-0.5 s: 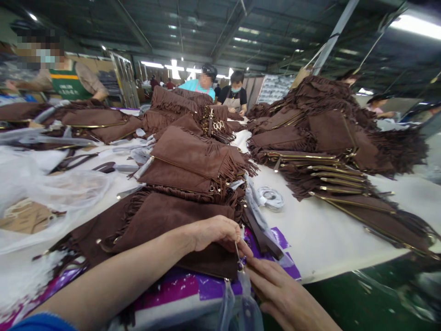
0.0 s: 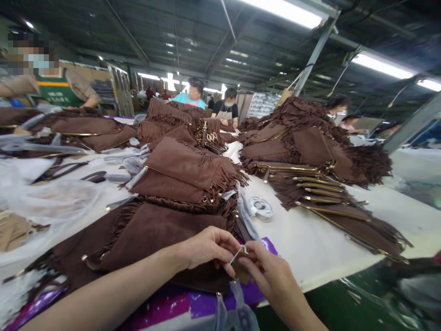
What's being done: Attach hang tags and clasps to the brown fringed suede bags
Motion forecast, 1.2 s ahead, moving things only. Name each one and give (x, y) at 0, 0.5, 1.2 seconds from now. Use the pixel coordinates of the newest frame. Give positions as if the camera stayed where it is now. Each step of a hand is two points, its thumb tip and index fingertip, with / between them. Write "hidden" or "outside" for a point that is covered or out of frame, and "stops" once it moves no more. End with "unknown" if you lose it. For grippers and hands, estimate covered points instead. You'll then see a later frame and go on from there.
kraft paper hang tag with string: (241, 272) (241, 278) (238, 294)
left hand: (234, 265)/(244, 258) (231, 271)/(238, 270) (229, 284)/(257, 246)
right hand: (243, 257)/(241, 255) (245, 258)/(232, 258) (237, 277)/(232, 282)

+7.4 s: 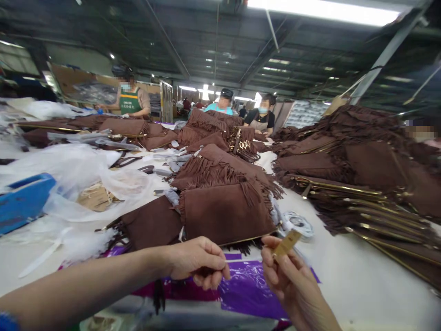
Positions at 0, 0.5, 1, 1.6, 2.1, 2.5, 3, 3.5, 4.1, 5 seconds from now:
brown fringed suede bag: (226, 213) (226, 213) (228, 214) (235, 208) (230, 217) (227, 218) (228, 220) (230, 221) stops
kraft paper hang tag with string: (287, 245) hidden hidden (213, 288) (212, 287) (208, 276) (211, 284) (212, 279) hidden hidden
left hand: (231, 268)/(225, 279) (236, 323)/(219, 316) (180, 245)/(183, 247) (190, 231)/(183, 230) (186, 240)/(181, 244) (175, 250)/(181, 242) (176, 252)/(172, 257) (167, 259)/(170, 254) (163, 258)/(165, 258) (168, 255)/(169, 251)

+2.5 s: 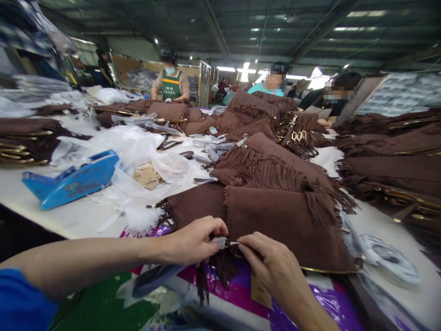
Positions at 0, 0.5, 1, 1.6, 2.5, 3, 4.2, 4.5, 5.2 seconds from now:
brown fringed suede bag: (286, 226) (292, 231) (293, 231) (291, 232) (292, 235) (291, 241) stops
kraft paper hang tag with string: (261, 291) (264, 303) (263, 298) hidden hidden hidden hidden (239, 273) (244, 267)
left hand: (223, 248)/(227, 239) (228, 254)/(221, 255) (214, 255)/(216, 249) (210, 252)/(213, 254) (216, 252)/(217, 247) (220, 282)/(222, 266) (224, 231)/(225, 237) (228, 254)/(226, 255) (229, 251)/(228, 249)
right hand: (241, 245)/(238, 251) (240, 248)/(240, 258) (239, 247)/(242, 258) (234, 249)/(235, 256) (234, 249)/(236, 257) (229, 262)/(229, 267) (228, 244)/(229, 258) (231, 239)/(232, 254) (246, 270)/(237, 259)

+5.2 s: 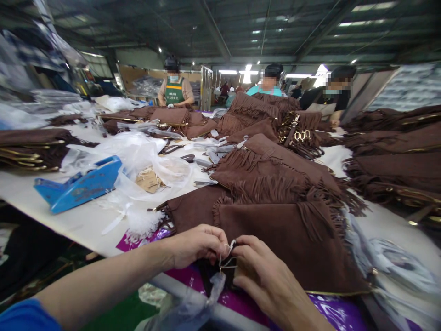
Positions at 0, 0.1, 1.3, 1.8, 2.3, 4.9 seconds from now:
brown fringed suede bag: (288, 245) (288, 245) (282, 243) (272, 230) hidden (261, 233)
kraft paper hang tag with string: (243, 271) (245, 270) (173, 188) (168, 223) (161, 263) (161, 263)
coiled plastic-wrapped strap with clasps: (396, 262) (396, 262) (396, 262) hidden hidden outside
left hand: (223, 254)/(223, 253) (223, 250)/(221, 250) (181, 191)/(181, 194) (198, 291)/(214, 259) (134, 225)/(146, 209) outside
right hand: (243, 275)/(233, 263) (250, 279)/(239, 264) (249, 277)/(247, 263) (229, 251)/(232, 258) unknown

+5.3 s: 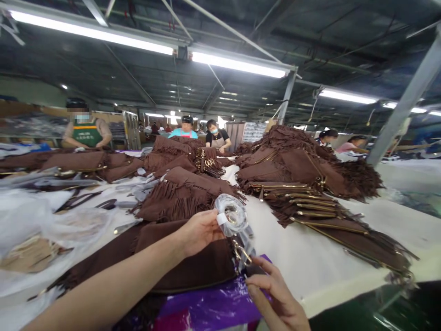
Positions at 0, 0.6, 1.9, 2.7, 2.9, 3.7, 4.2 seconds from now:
brown fringed suede bag: (186, 257) (186, 257) (186, 257) (191, 254) (192, 251) (197, 247) (199, 246)
coiled plastic-wrapped strap with clasps: (231, 216) (229, 314) (223, 291) hidden hidden hidden hidden
left hand: (225, 211)/(232, 215) (226, 288)/(240, 279) (239, 251)/(234, 266) (157, 283)/(161, 276) (163, 252)/(156, 261) (154, 239)/(152, 244) (154, 238)/(150, 242)
right hand: (254, 286)/(245, 287) (241, 266)/(245, 287) (243, 263)/(240, 269) unknown

